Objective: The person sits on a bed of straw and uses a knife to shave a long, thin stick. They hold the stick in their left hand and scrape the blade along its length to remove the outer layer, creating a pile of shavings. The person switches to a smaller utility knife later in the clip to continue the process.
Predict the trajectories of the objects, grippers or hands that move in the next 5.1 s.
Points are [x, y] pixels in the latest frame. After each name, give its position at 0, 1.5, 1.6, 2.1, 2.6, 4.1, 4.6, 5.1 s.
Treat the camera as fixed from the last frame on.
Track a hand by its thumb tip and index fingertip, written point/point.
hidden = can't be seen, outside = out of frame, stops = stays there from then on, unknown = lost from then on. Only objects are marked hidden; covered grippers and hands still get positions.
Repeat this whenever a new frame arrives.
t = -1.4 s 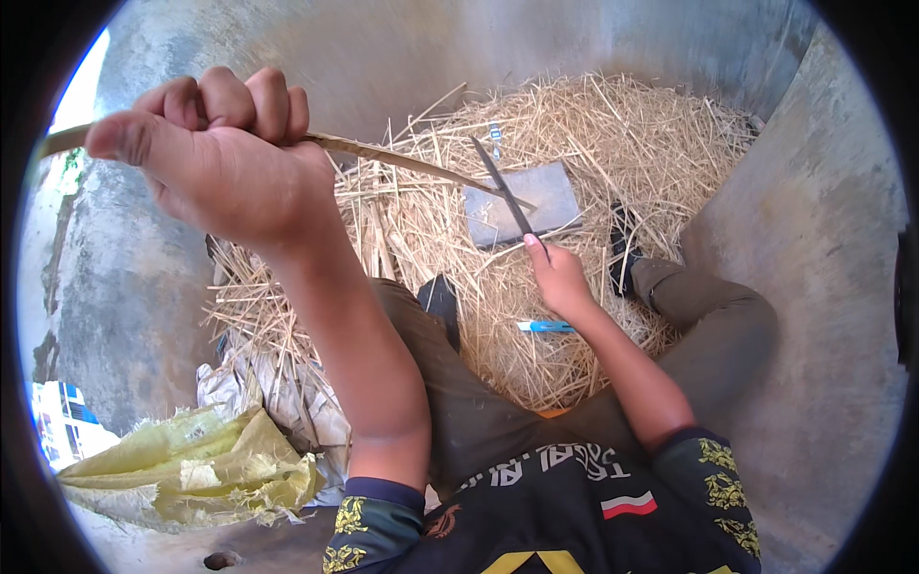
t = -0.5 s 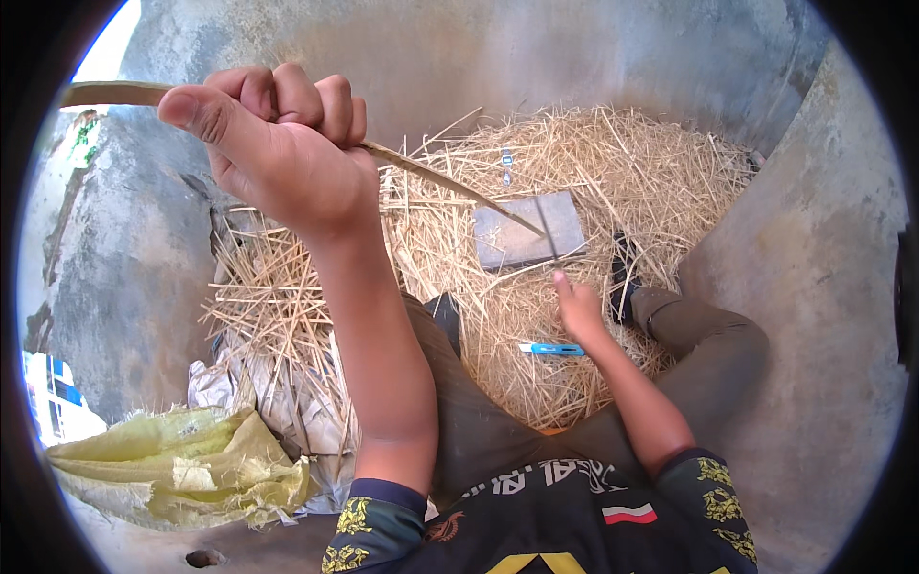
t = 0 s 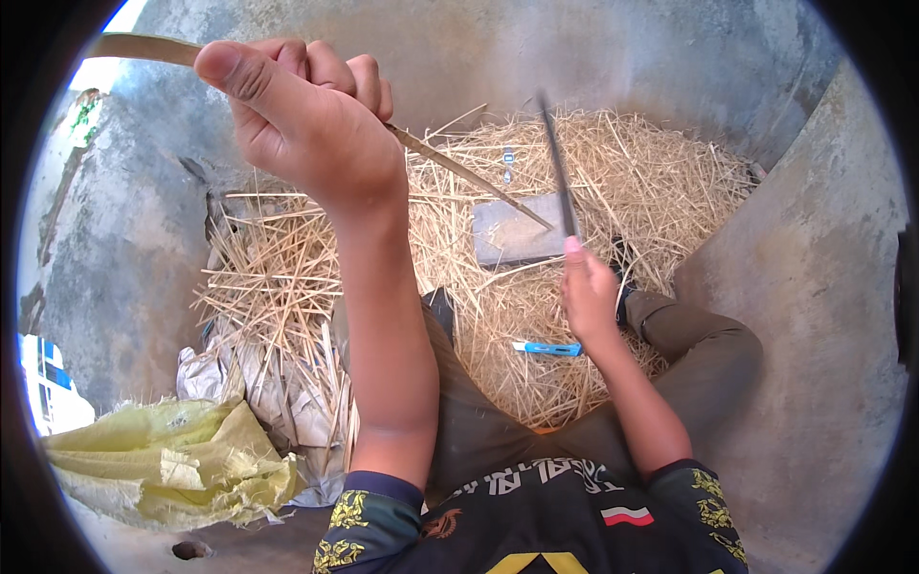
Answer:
long thin bamboo stick: [419, 146] [426, 222] [442, 207] [425, 204] [418, 217] [429, 169] [412, 171] [428, 166]
large black-handled knife: [560, 179] [595, 197] [570, 276] [557, 258] [569, 204] [565, 236] [590, 187] [598, 187]
left hand: [192, 69]/[297, 83] [174, 57]/[329, 91] [202, 57]/[334, 96] [173, 94]/[304, 100] [156, 114]/[287, 114] [165, 92]/[296, 90] [166, 83]/[300, 98] [180, 65]/[312, 83]
right hand: [574, 241]/[567, 282] [575, 280]/[562, 300] [572, 297]/[568, 320] [564, 295]/[566, 325] [577, 264]/[570, 295] [569, 267]/[569, 297] [593, 249]/[580, 279] [580, 258]/[557, 279]

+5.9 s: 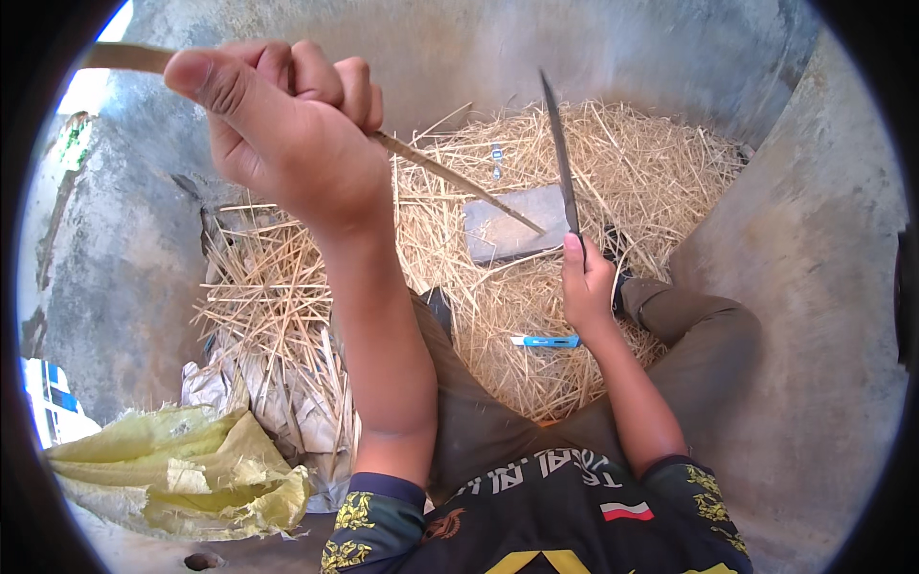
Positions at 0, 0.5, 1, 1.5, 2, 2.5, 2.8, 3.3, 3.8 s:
long thin bamboo stick: [406, 152] [431, 169] [420, 143] [419, 149] [400, 148] [384, 151] [398, 152] [382, 145] [392, 144]
large black-handled knife: [564, 172] [523, 224] [551, 234] [572, 186] [549, 270] [542, 223] [548, 249] [545, 237] [560, 235]
left hand: [160, 80]/[278, 90] [191, 51]/[318, 75] [170, 75]/[294, 83] [157, 83]/[292, 85] [164, 88]/[273, 94] [150, 105]/[257, 104] [153, 103]/[259, 104] [153, 103]/[254, 99] [152, 109]/[258, 108]
right hand: [570, 237]/[563, 264] [538, 265]/[540, 303] [557, 264]/[565, 288] [572, 237]/[560, 269] [553, 267]/[556, 289] [549, 256]/[554, 284] [547, 269]/[554, 290] [543, 260]/[546, 283] [555, 253]/[558, 275]

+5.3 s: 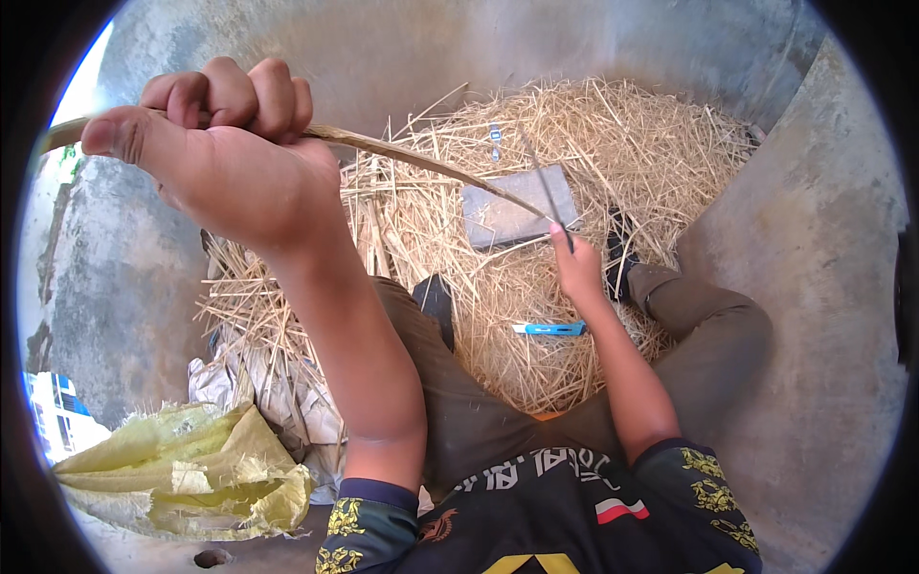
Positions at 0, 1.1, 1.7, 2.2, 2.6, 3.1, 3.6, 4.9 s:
long thin bamboo stick: [356, 141] [346, 145] [346, 144] [346, 138] [354, 137] [346, 133] [348, 145] [373, 178]
large black-handled knife: [551, 201] [548, 225] [553, 202] [566, 201] [561, 227] [552, 243] [544, 219] [513, 230]
left hand: [84, 153]/[196, 114] [93, 156]/[197, 121] [92, 156]/[193, 121] [94, 151]/[198, 120] [93, 162]/[198, 142] [92, 158]/[199, 130] [96, 146]/[212, 110] [118, 63]/[244, 70]
right hand: [554, 230]/[560, 260] [550, 254]/[562, 273] [550, 227]/[548, 241] [562, 234]/[567, 260] [562, 261]/[570, 285] [545, 279]/[550, 294] [530, 274]/[539, 300] [531, 309]/[543, 325]

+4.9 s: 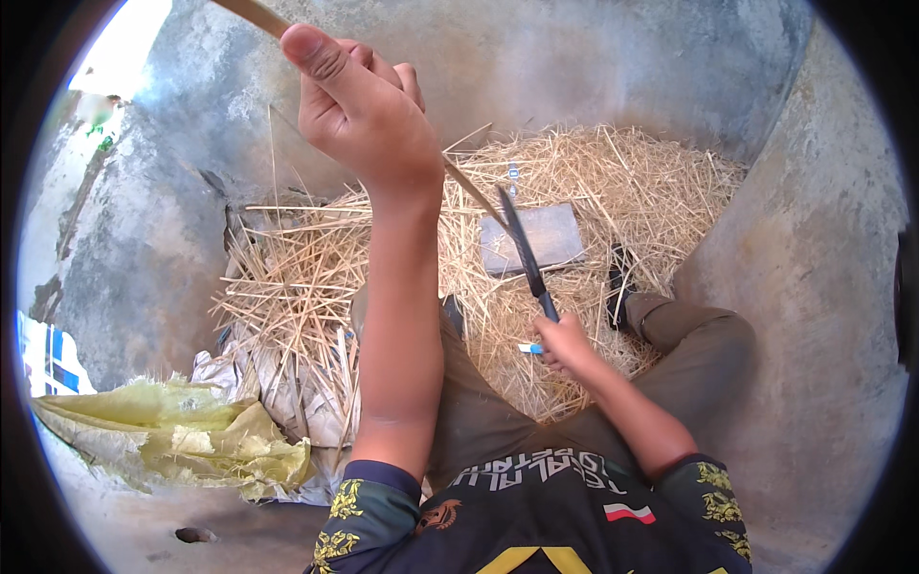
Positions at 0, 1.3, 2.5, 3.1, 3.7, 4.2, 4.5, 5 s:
long thin bamboo stick: [454, 172] [446, 205] hidden [441, 231] [464, 200] [465, 190] [466, 185] [471, 221]
large black-handled knife: [524, 251] [534, 254] [516, 265] [555, 197] [620, 111] [537, 240] [543, 141] [540, 251]
left hand: [302, 44]/[370, 87] [270, 83]/[362, 112] [323, 48]/[394, 87] [308, 63]/[379, 92] outside/[452, 18] outside outside outside
right hand: [536, 321]/[547, 334] [549, 303]/[557, 318] [552, 310]/[558, 323] [561, 265]/[569, 281] [573, 210]/[583, 233] [545, 269]/[557, 278] [548, 191]/[569, 209] [549, 285]/[560, 293]

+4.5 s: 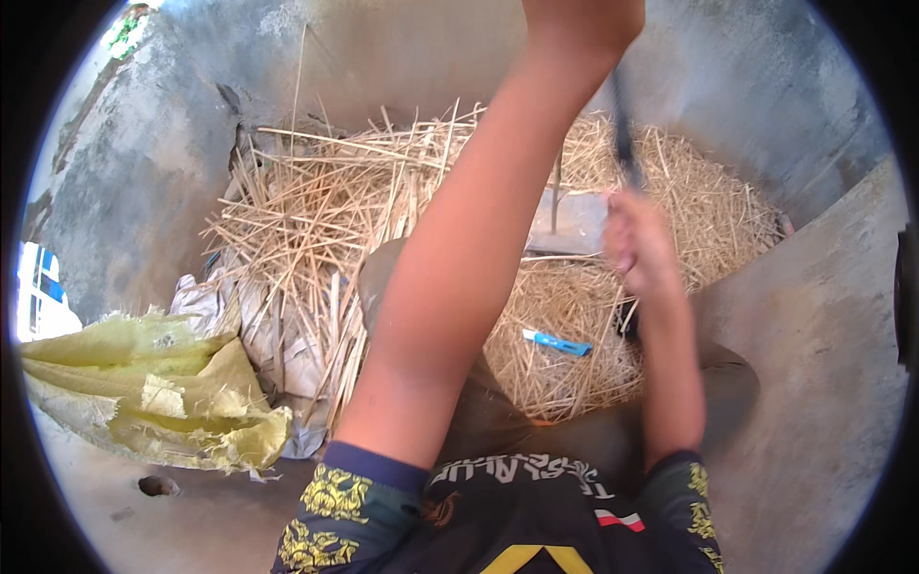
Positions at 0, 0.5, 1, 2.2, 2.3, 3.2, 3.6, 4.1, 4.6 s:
long thin bamboo stick: [557, 172] [548, 215] [573, 173] [566, 94] [560, 87] [504, 93] [498, 82] [546, 108] [544, 113]
large black-handled knife: [623, 136] [569, 241] [736, 86] [559, 241] [566, 237] [651, 120] [565, 279] [580, 261] [592, 225]
right hand: [613, 191]/[632, 218] [571, 278]/[579, 289] [691, 148]/[675, 185] [559, 277]/[560, 288] [566, 268]/[568, 281] [606, 204]/[606, 226] [556, 299]/[560, 309] [568, 276]/[571, 285] [575, 247]/[578, 257]

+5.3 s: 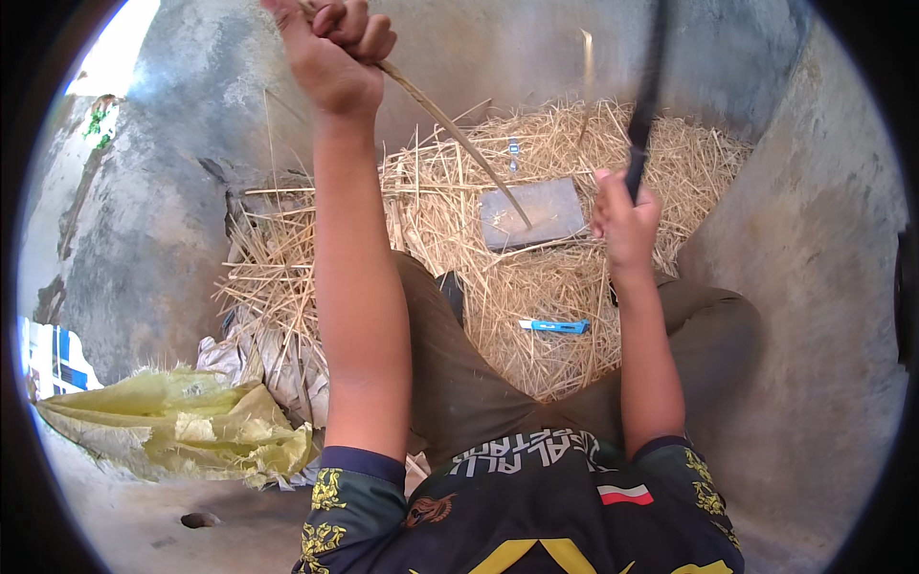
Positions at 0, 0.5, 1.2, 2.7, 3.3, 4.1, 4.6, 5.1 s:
long thin bamboo stick: [414, 92] [425, 92] [451, 92] [407, 119] [411, 123] [403, 141] [391, 140] [365, 154]
large black-handled knife: [648, 100] [571, 157] [655, 169] [634, 208] [580, 123] [517, 247] [516, 246] [553, 77]
left hand: [260, 3]/[330, 31] outside/[343, 22] outside/[365, 10] [265, 3]/[319, 34] outside/[338, 29] [254, 21]/[319, 54] [240, 33]/[308, 66] [230, 60]/[284, 82]
right hand: [601, 181]/[604, 203] [565, 225]/[574, 239] [568, 227]/[574, 243] [634, 221]/[643, 223] [567, 199]/[571, 213] [526, 291]/[531, 299] [526, 289]/[530, 298] [528, 172]/[542, 193]

